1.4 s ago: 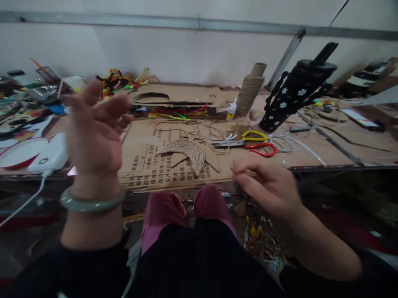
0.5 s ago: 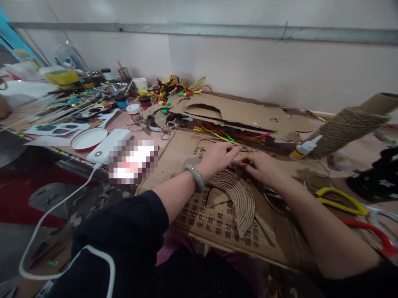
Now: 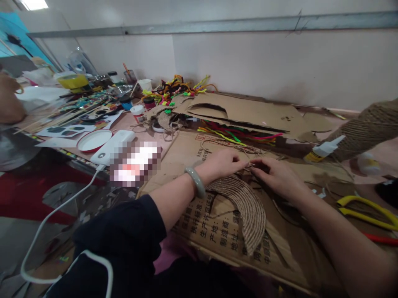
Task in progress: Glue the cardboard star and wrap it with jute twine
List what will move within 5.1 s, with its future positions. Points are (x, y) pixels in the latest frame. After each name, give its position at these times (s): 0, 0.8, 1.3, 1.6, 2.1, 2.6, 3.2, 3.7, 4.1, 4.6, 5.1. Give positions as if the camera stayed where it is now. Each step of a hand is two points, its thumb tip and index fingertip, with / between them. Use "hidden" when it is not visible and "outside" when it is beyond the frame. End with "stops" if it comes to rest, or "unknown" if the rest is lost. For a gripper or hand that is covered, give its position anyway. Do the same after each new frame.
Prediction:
small twine-wrapped cardboard star: (249, 166) (258, 161) (254, 160) (249, 159) (253, 167) (253, 166) (254, 163) (256, 164) (254, 166) (255, 160) (255, 161)
left hand: (250, 163)/(240, 171) (252, 160)/(249, 165) (259, 157)/(255, 159) (254, 154)/(249, 155) (255, 165)/(250, 169) (257, 167)/(252, 167) (261, 162)/(255, 162) (262, 163)/(257, 166) (260, 160)/(253, 165) (250, 158)/(247, 163) (255, 160)/(251, 162)
right hand: (252, 167)/(248, 164) (274, 152)/(276, 147) (266, 155)/(262, 151) (258, 160)/(254, 160) (263, 165)/(256, 164) (266, 163)/(260, 162) (265, 162)/(257, 161) (263, 164)/(257, 162) (263, 163)/(257, 162) (269, 160)/(270, 152) (262, 162)/(255, 159)

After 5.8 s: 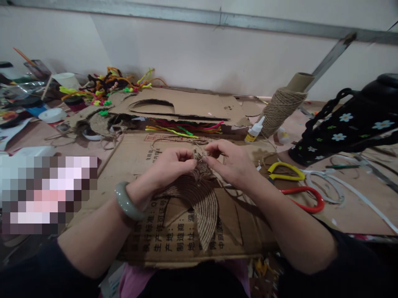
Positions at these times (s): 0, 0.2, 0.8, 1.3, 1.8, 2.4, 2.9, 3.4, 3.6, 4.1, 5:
left hand: (199, 164)/(195, 168) (197, 161)/(196, 165) (196, 158)/(193, 163) (196, 157)/(193, 163) (197, 157)/(193, 163) (199, 153)/(192, 163) (198, 155)/(191, 162) (200, 157)/(190, 165) (203, 157)/(196, 166) (202, 160)/(198, 164) (201, 151)/(196, 153)
right hand: (205, 157)/(204, 154) (209, 154)/(205, 154) (209, 154)/(205, 153) (204, 160)/(202, 162) (207, 156)/(203, 157) (205, 158)/(200, 159) (207, 155)/(206, 153) (204, 156)/(199, 150) (206, 159)/(199, 155) (208, 154)/(205, 151) (204, 157)/(200, 156)

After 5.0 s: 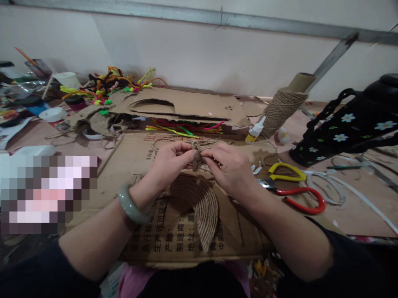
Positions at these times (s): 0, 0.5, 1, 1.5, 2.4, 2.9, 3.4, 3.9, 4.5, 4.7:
small twine-wrapped cardboard star: (197, 157) (199, 160) (203, 160) (202, 158) (199, 160) (203, 161) (203, 160) (205, 163) (201, 160) (199, 159)
left hand: (202, 152)/(196, 153) (202, 154)/(198, 154) (204, 159)/(200, 162) (199, 159)/(196, 162) (202, 154)/(199, 158) (202, 154)/(198, 158) (206, 158)/(202, 163) (207, 164)/(207, 164) (202, 159)/(199, 161) (202, 160)/(200, 161)
right hand: (205, 157)/(200, 156) (208, 155)/(205, 151) (208, 159)/(201, 148) (208, 155)/(205, 153) (205, 159)/(202, 160) (210, 155)/(206, 157) (207, 157)/(204, 155) (208, 159)/(206, 157) (209, 156)/(206, 157) (206, 157)/(202, 159)

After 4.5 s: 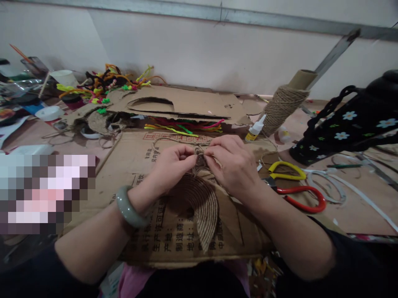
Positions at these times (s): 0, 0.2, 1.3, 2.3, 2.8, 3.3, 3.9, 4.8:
right hand: (208, 154)/(205, 155) (205, 155)/(201, 158) (207, 160)/(201, 145) (204, 160)/(203, 144) (208, 158)/(205, 141) (205, 159)/(202, 145) (205, 161)/(198, 151) (202, 158)/(200, 150)

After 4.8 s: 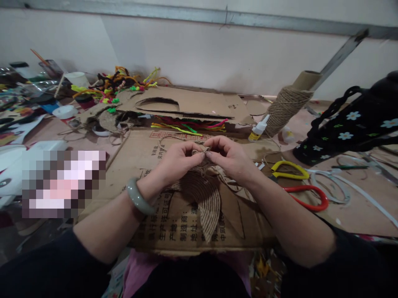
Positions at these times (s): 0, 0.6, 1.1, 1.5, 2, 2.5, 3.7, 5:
small twine-wrapped cardboard star: (205, 156) (201, 150) (192, 165) (189, 162) (189, 174) (191, 168) (201, 137) (201, 143)
left hand: (207, 154)/(206, 157) (202, 154)/(200, 154) (200, 167)/(194, 166) (193, 170)/(185, 169) (190, 178)/(187, 177) (195, 170)/(192, 169) (202, 132)/(199, 133) (203, 143)/(198, 142)
right hand: (206, 154)/(205, 148) (203, 149)/(201, 143) (198, 160)/(195, 151) (194, 159)/(190, 152) (191, 174)/(187, 170) (192, 164)/(189, 157) (205, 137)/(201, 136) (208, 141)/(203, 141)

